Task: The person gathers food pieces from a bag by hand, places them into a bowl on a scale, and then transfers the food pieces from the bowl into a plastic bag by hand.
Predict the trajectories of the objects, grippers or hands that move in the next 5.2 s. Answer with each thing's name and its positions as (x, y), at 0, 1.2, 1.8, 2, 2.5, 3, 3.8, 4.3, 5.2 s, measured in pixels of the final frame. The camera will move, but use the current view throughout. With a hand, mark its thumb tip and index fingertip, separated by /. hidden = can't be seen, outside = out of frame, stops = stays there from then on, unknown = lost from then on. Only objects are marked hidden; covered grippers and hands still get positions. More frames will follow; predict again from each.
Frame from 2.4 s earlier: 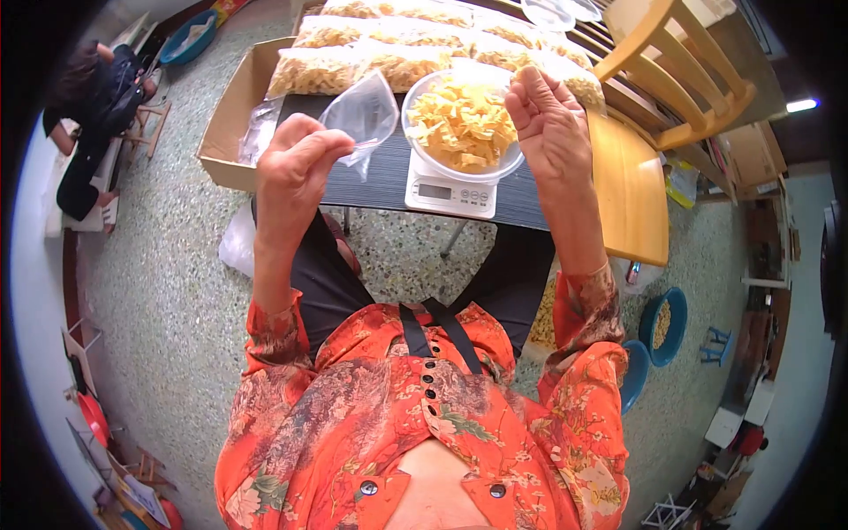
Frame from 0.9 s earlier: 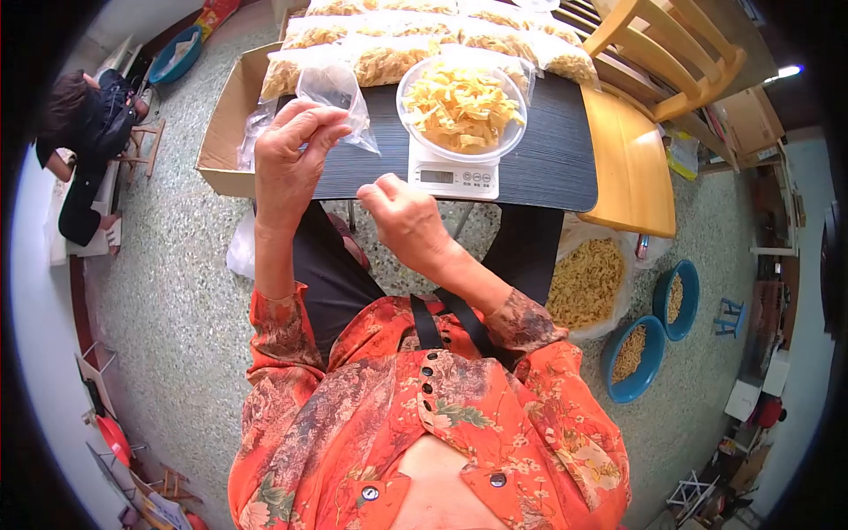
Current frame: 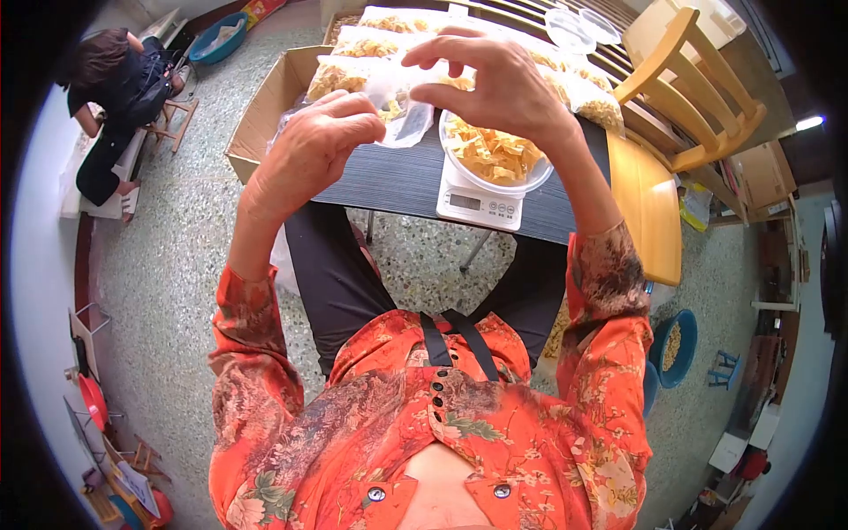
small clear plastic bag: (398, 111) (389, 117) (392, 128) (394, 124) stops
pinch of yellow dried food pieces: (391, 110) hidden (391, 165) (397, 161) (386, 159) (394, 156) (397, 160) stops
left hand: (361, 132)/(374, 128) (385, 149)/(388, 142) (378, 145)/(389, 133) (387, 144)/(397, 134) (384, 133)/(386, 127) (385, 138)/(387, 131) (394, 140)/(394, 133) stops
right hand: (423, 82)/(416, 64) (406, 104)/(415, 83) (408, 132)/(409, 127) (408, 134)/(412, 127) (520, 115)/(529, 100) (508, 152)/(514, 123) (531, 124)/(535, 112) (526, 138)/(532, 110) (542, 117)/(546, 107)

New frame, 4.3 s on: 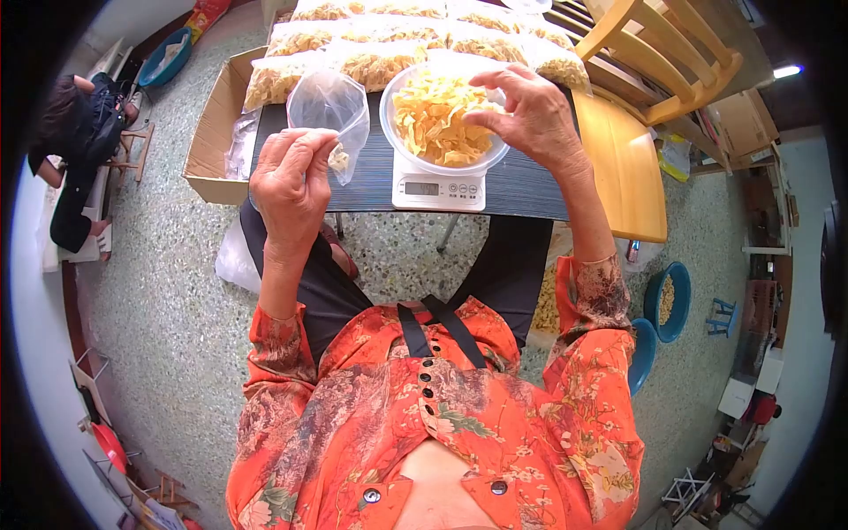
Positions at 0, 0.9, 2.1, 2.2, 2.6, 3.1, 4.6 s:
pinch of yellow dried food pieces: hidden (491, 86) (381, 102) (371, 112) (336, 157) (348, 160) (347, 160)
right hand: (477, 111)/(481, 80) (492, 86)/(495, 74) (351, 108)/(339, 80) (365, 90)/(353, 66) (489, 106)/(490, 92) (472, 129)/(479, 104) (487, 113)/(487, 100)

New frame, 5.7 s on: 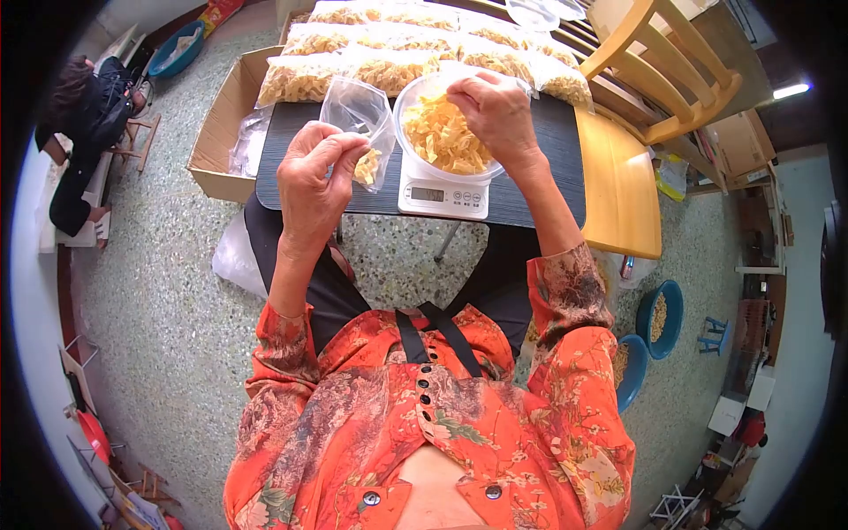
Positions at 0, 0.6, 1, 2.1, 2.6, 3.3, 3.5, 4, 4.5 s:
pinch of yellow dried food pieces: (453, 106) (514, 84) (514, 81) (353, 113) (343, 132) (347, 130) (346, 129) hidden hidden
pinch of yellow dried food pieces: hidden hidden hidden hidden hidden (506, 102) (536, 82) hidden hidden
left hand: (359, 148)/(362, 139) (367, 147)/(369, 138) (373, 147)/(373, 139) (351, 144)/(348, 135) (345, 148)/(344, 140) (353, 151)/(355, 142) stops
right hand: (451, 96)/(455, 92) (517, 76)/(510, 68) (514, 61)/(507, 56) (438, 81)/(420, 67) (519, 119)/(518, 99) (513, 104)/(510, 92) (529, 86)/(536, 76) (372, 105)/(389, 78) (729, 465)/(645, 476)

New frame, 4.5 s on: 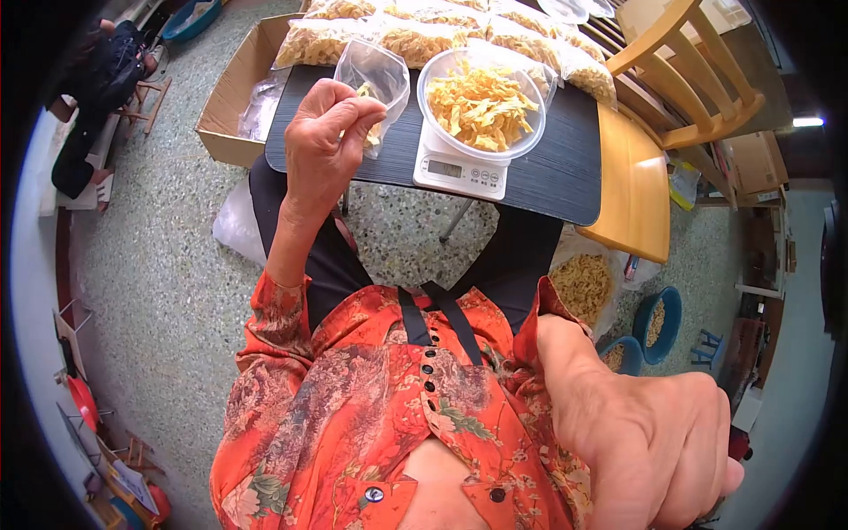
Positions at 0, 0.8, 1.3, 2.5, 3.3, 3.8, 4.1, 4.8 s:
small clear plastic bag: (372, 89) (374, 89) hidden (378, 82) (374, 83) (380, 89) (388, 84) (391, 85)
pinch of yellow dried food pieces: hidden hidden (476, 112) (498, 27) (367, 80) (387, 103) (392, 99) hidden
pinch of yellow dried food pieces: hidden hidden hidden hidden hidden hidden (498, 89) (521, 68)
right hand: (748, 475)/(661, 482) (537, 143)/(537, 125) (486, 117)/(477, 102) (514, 33)/(503, 24) (493, 56)/(492, 53) (516, 100)/(521, 85) (495, 94)/(499, 73) (528, 77)/(532, 66)

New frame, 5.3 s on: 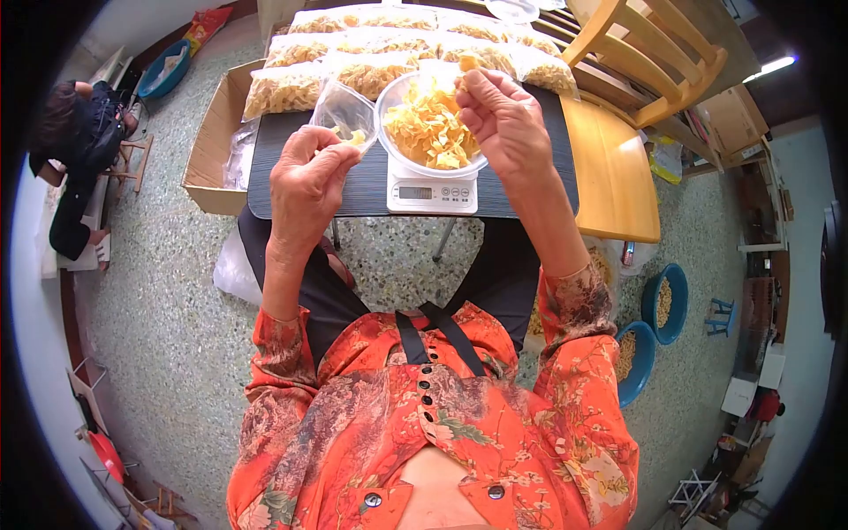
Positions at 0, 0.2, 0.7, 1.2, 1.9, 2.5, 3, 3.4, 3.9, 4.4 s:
small clear plastic bag: (344, 123) (344, 121) (328, 130) (334, 130) (340, 128) (334, 127) (338, 126) (343, 122) (336, 122) (323, 129)
pinch of yellow dried food pieces: (466, 68) (384, 76) (338, 143) hidden hidden hidden hidden hidden hidden hidden
pinch of yellow dried food pieces: hidden hidden hidden hidden hidden (419, 96) (454, 85) (480, 65) (337, 131) hidden
left hand: (351, 161)/(353, 149) (354, 160)/(355, 150) (334, 159)/(332, 149) (339, 160)/(335, 150) (347, 160)/(343, 149) (340, 160)/(336, 150) (345, 158)/(342, 149) (351, 156)/(348, 146) (344, 158)/(345, 149) (330, 152)/(328, 142)
right hand: (471, 73)/(465, 73) (382, 84)/(389, 77) (466, 94)/(466, 79) (445, 96)/(438, 85) (449, 98)/(440, 85) (428, 114)/(424, 107) (465, 75)/(464, 76) (484, 64)/(480, 62) (348, 110)/(345, 103) (466, 107)/(469, 89)

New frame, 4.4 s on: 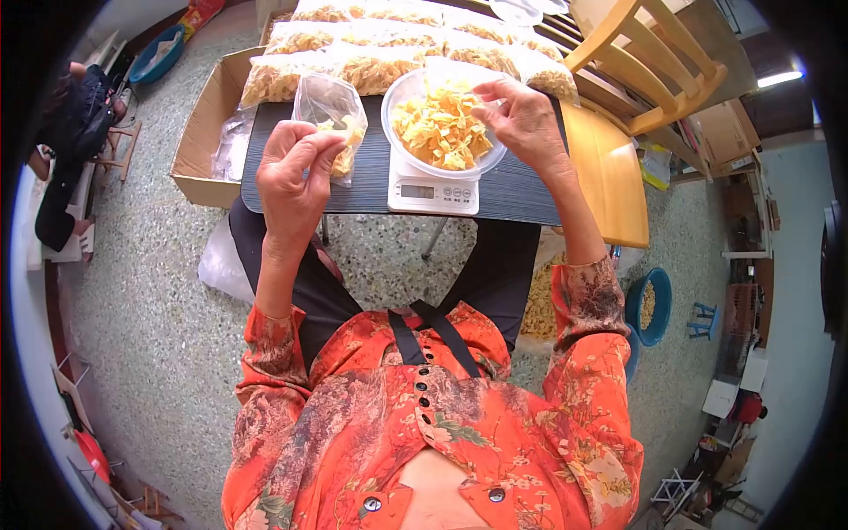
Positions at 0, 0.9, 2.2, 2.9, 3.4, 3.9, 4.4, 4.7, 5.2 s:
pinch of yellow dried food pieces: hidden (455, 105) (449, 72) (343, 124) (343, 118) stops
left hand: (337, 145)/(336, 134) (344, 147)/(343, 136) (356, 147)/(358, 135) (345, 148)/(342, 137) (347, 144)/(345, 135) (343, 149)/(344, 141) (345, 151)/(345, 142) unknown
right hand: (475, 107)/(478, 89) (467, 106)/(445, 94) (470, 71)/(462, 72) (370, 107)/(342, 97) (473, 101)/(468, 92) (477, 129)/(467, 111) (485, 104)/(484, 98) (479, 117)/(474, 100) (450, 121)/(450, 111)

